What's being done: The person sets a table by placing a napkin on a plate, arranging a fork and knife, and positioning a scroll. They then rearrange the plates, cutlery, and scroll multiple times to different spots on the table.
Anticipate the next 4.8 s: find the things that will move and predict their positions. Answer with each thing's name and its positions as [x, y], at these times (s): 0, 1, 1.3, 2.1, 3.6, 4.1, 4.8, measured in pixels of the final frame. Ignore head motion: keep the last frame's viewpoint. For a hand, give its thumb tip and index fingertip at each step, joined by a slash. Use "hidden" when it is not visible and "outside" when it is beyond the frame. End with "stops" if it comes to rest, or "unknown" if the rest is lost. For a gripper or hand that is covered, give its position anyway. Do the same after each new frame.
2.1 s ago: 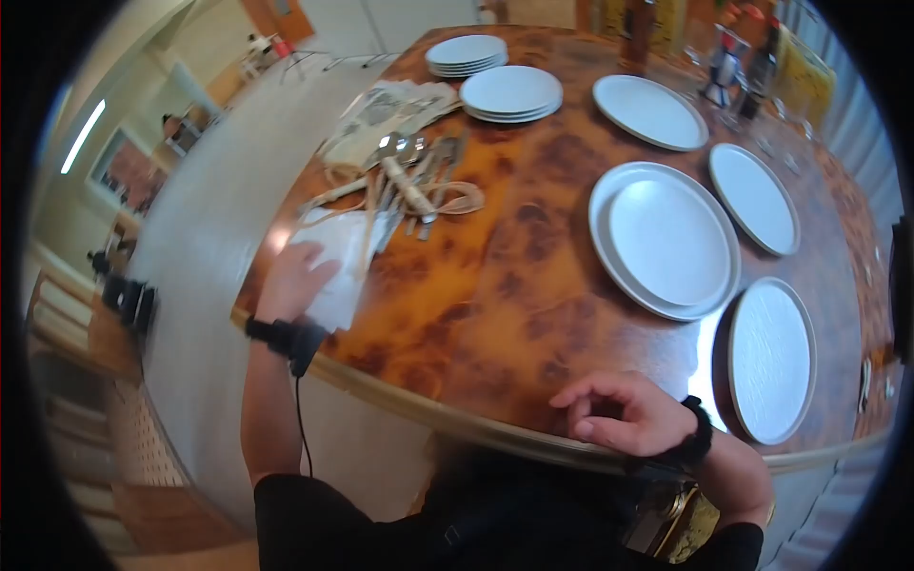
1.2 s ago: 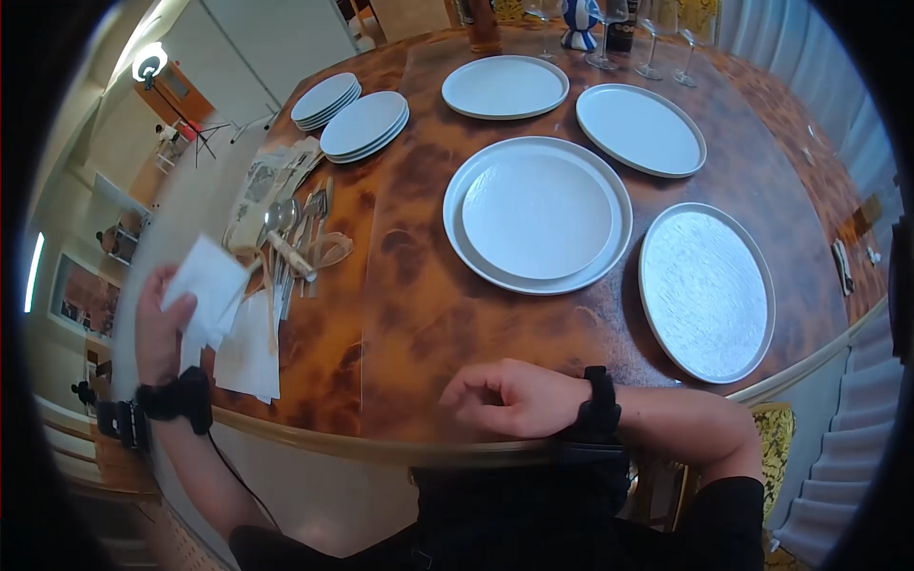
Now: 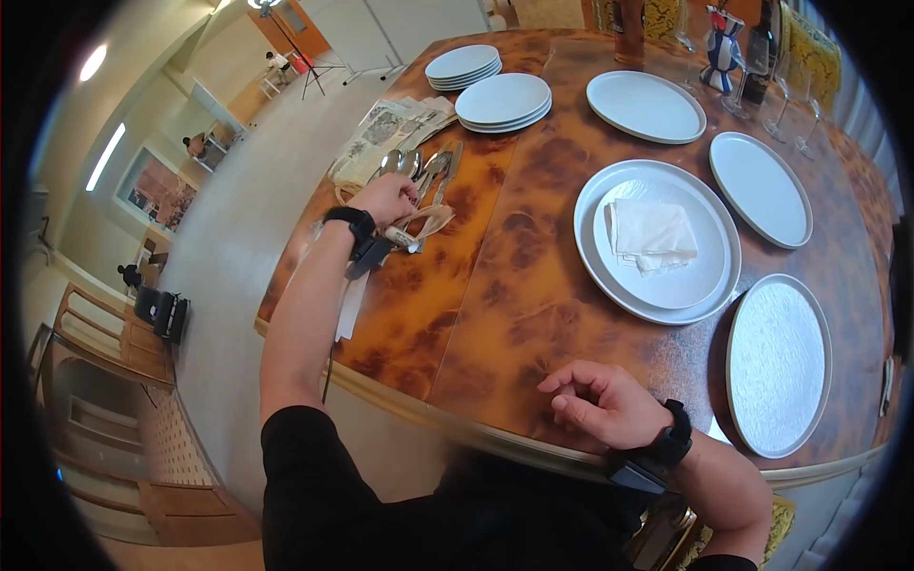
silver fork: hidden [442, 165] [438, 161] [515, 214] [524, 215] stops
silver table knife: hidden [457, 170] [454, 165] [531, 205] [541, 218] stops
paper scroll tied with raffia: [401, 238] [401, 238] [401, 238] [401, 238] [401, 238] [394, 236] [628, 374]
left hand: [411, 206]/[410, 200] [445, 207]/[429, 198] [446, 202]/[425, 198] [524, 225]/[521, 223] [382, 250]/[378, 253] [386, 234]/[393, 223] [598, 392]/[609, 367]
right hand: [558, 405]/[545, 394] [560, 409]/[549, 399] [561, 410]/[549, 396] [557, 407]/[546, 397] [552, 415]/[542, 403] [554, 409]/[541, 398] [700, 345]/[690, 331]

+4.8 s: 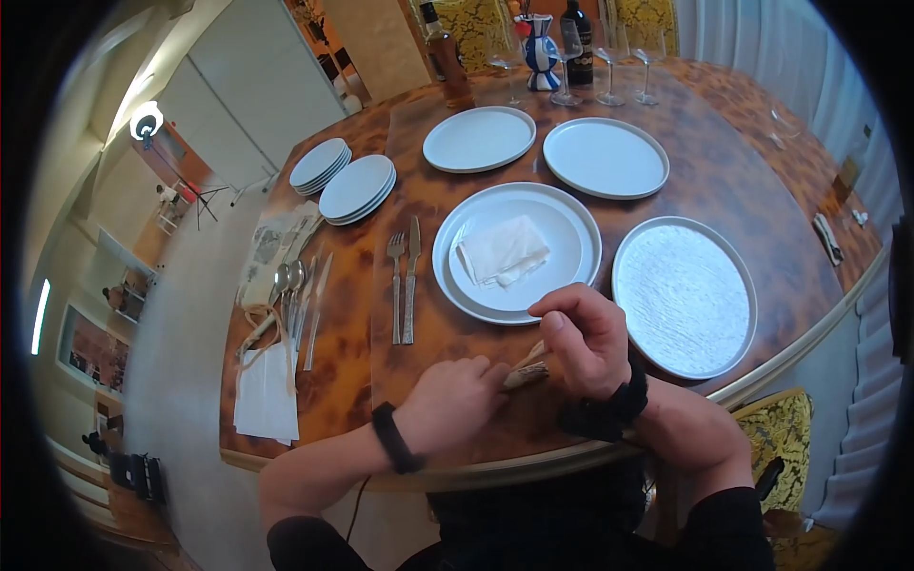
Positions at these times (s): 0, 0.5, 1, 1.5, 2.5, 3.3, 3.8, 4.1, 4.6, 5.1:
silver fork: [396, 285] [396, 285] [396, 285] [396, 285] [396, 285] [396, 285] [396, 285] [396, 285] [398, 277] [339, 281]
silver table knife: [410, 280] [410, 280] [410, 280] [410, 280] [410, 280] [410, 280] [410, 280] [410, 280] [410, 277] [345, 279]
paper scroll tied with raffia: [520, 375] [477, 369] [458, 363] [478, 363] [469, 350] [488, 348] [482, 347] [485, 352] [486, 368] [496, 365]
left hand: [503, 401]/[502, 377] [408, 348]/[401, 326] [389, 342]/[388, 314] [397, 344]/[397, 320] [384, 328]/[379, 304] [392, 337]/[389, 334] [395, 338]/[393, 336] [390, 334]/[389, 332] [412, 300]/[387, 295] [337, 310]/[329, 312]
right hand: [546, 324]/[533, 317] [513, 341]/[505, 336] [493, 386]/[472, 354] [509, 371]/[491, 354] [514, 347]/[504, 337] [514, 338]/[511, 332] [512, 339]/[508, 332] [513, 342]/[508, 337] stops

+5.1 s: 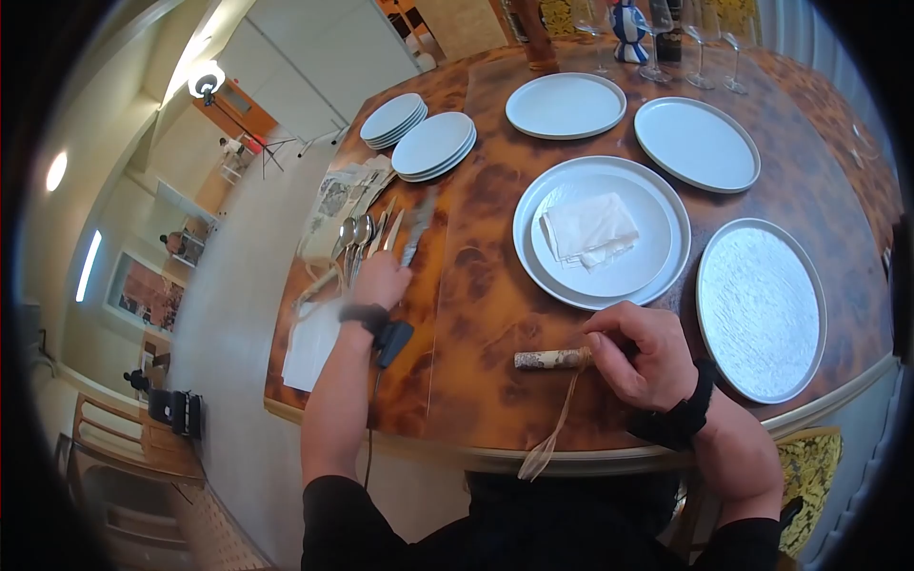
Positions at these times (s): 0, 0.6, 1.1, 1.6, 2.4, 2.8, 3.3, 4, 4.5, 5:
folded white napkin: [588, 230] [588, 230] [588, 230] [605, 229] [320, 253] [319, 334] [311, 343] stops
silver fork: [408, 240] [380, 257] stops
silver table knife: [416, 238] [403, 254] stops
medium white plate: [601, 236] [601, 236] [601, 236] [601, 236] [601, 236] [601, 236] [601, 236] [601, 236] [588, 231] [472, 119]
left hand: [404, 271]/[395, 272] [389, 306]/[368, 313] [380, 284]/[366, 290] [587, 220]/[579, 196] [310, 255]/[311, 234] [305, 333]/[284, 319] [473, 280]/[471, 280] [483, 294]/[485, 299] [484, 300]/[486, 304] [488, 300]/[491, 302]
right hand: [596, 340]/[597, 333] [593, 345]/[595, 339] [596, 345]/[597, 337] [597, 340]/[598, 332] [593, 334]/[589, 334] [590, 329]/[586, 330] [601, 311]/[598, 307] [644, 204]/[651, 189] [639, 206]/[650, 223] [519, 108]/[525, 121]

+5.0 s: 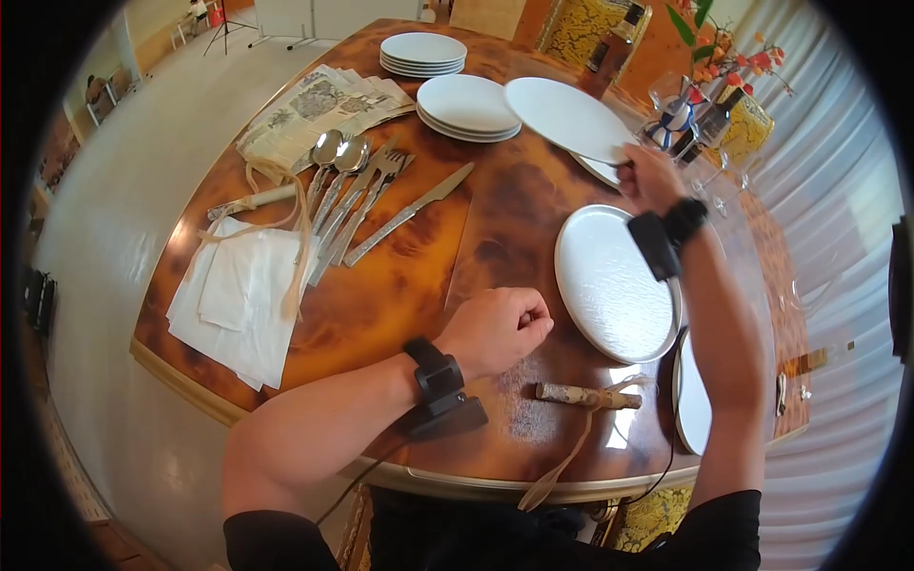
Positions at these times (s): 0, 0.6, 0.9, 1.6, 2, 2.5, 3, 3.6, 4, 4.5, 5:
medium white plate: [571, 120] [477, 100] stops
large white rimmed plate: [617, 284] [617, 284] [617, 284] [615, 284] [609, 272] [620, 136] [611, 142] [607, 149] stops
large white rimmed plate: [694, 395] [694, 395] [694, 395] [694, 395] [713, 393] [757, 392] [764, 344] [710, 182] [638, 142] [614, 142] [611, 143]
left hand: [547, 322]/[538, 322] [540, 325]/[534, 324] [539, 323]/[533, 322] [567, 281]/[540, 281] [581, 232]/[573, 250] [598, 127]/[598, 138] [598, 138]/[585, 154] [614, 155]/[597, 148] [578, 357]/[579, 322] [564, 358]/[567, 348] [561, 362]/[564, 354]
right hand: [625, 146]/[621, 160] [515, 117]/[512, 124] [518, 114]/[525, 132] [739, 392]/[746, 387] [743, 413]/[736, 408] [773, 434]/[765, 420] [789, 394]/[779, 380] [738, 249]/[738, 243] [675, 174]/[666, 178] [653, 170]/[649, 177] [732, 250]/[744, 250]

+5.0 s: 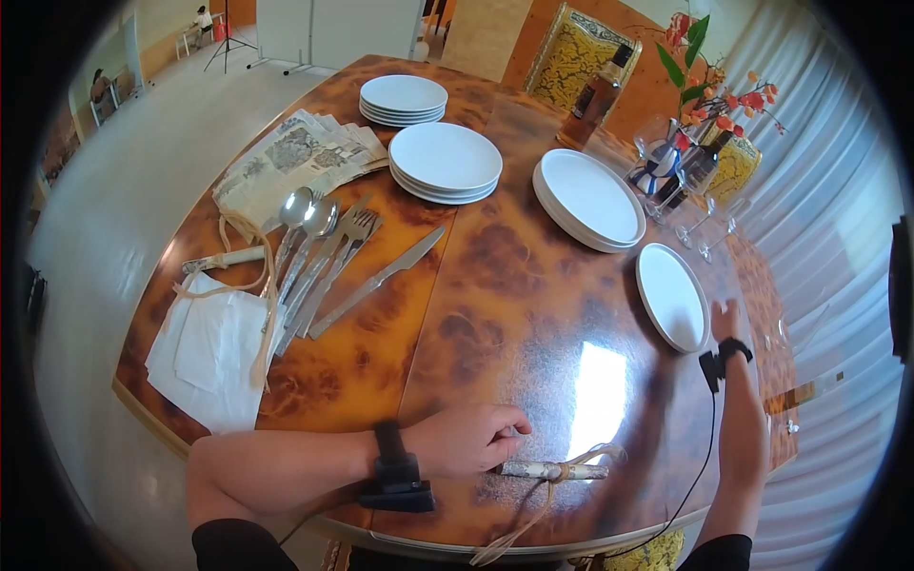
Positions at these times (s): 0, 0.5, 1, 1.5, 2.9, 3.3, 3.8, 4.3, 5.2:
paper scroll tied with raffia: [553, 471] [553, 471] [553, 471] [553, 471] [514, 394] [177, 246] [216, 324] [221, 337] [221, 337]
large white rimmed plate: [671, 297] [685, 303] [627, 203] [598, 192] stops
left hand: [519, 444]/[524, 433] [520, 442]/[524, 432] [520, 441]/[523, 432] [518, 443]/[522, 438] [490, 443]/[488, 415] [173, 313]/[172, 304] [221, 371]/[198, 349] [551, 476]/[554, 461] [554, 458]/[547, 454]
right hand: [715, 302]/[728, 301] [714, 342]/[714, 352] [667, 241]/[659, 246] [638, 225]/[632, 236] [684, 389]/[677, 385] [681, 389]/[673, 388] [681, 391]/[674, 390] [688, 392]/[680, 390] [657, 266]/[656, 264]

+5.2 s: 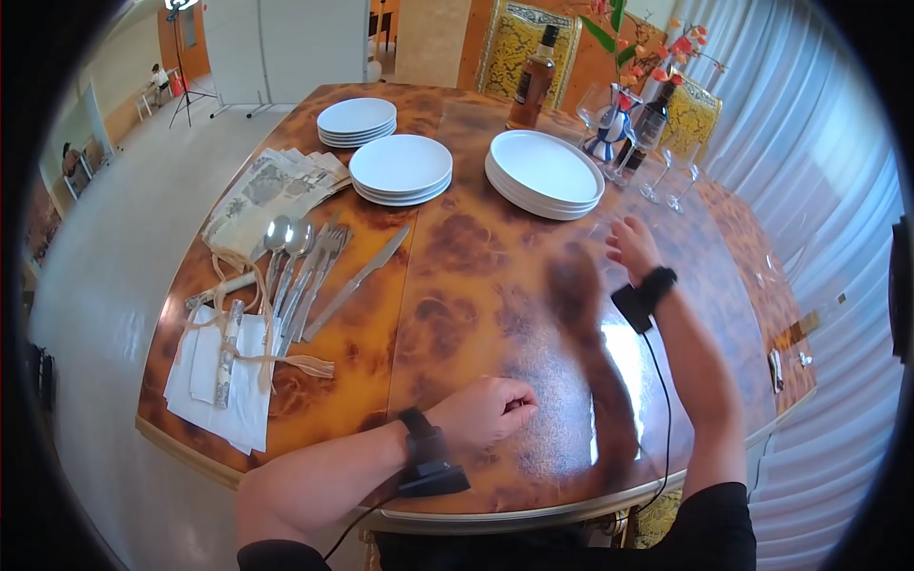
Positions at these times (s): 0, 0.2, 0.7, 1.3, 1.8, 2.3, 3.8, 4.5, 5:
silver fork: [317, 280] [317, 280] [317, 280] [317, 280] [317, 280] [317, 280] [328, 262] [330, 250] [364, 270]
large white rimmed plate: [547, 167] [547, 167] [548, 167] [590, 239] [563, 324] [563, 323] [571, 324] stops
left hand: [537, 411]/[532, 410] [533, 408]/[531, 407] [529, 406]/[530, 403] [529, 413]/[529, 410] [527, 446]/[522, 441] [524, 442]/[521, 439] [313, 295]/[298, 292] [321, 280]/[310, 277] [334, 308]/[329, 304]
right hand: [614, 221]/[615, 220] [588, 193]/[592, 194] [587, 195]/[584, 205] [649, 298]/[649, 307] [628, 365]/[621, 368] [626, 369]/[620, 364] [675, 332]/[668, 330] stops

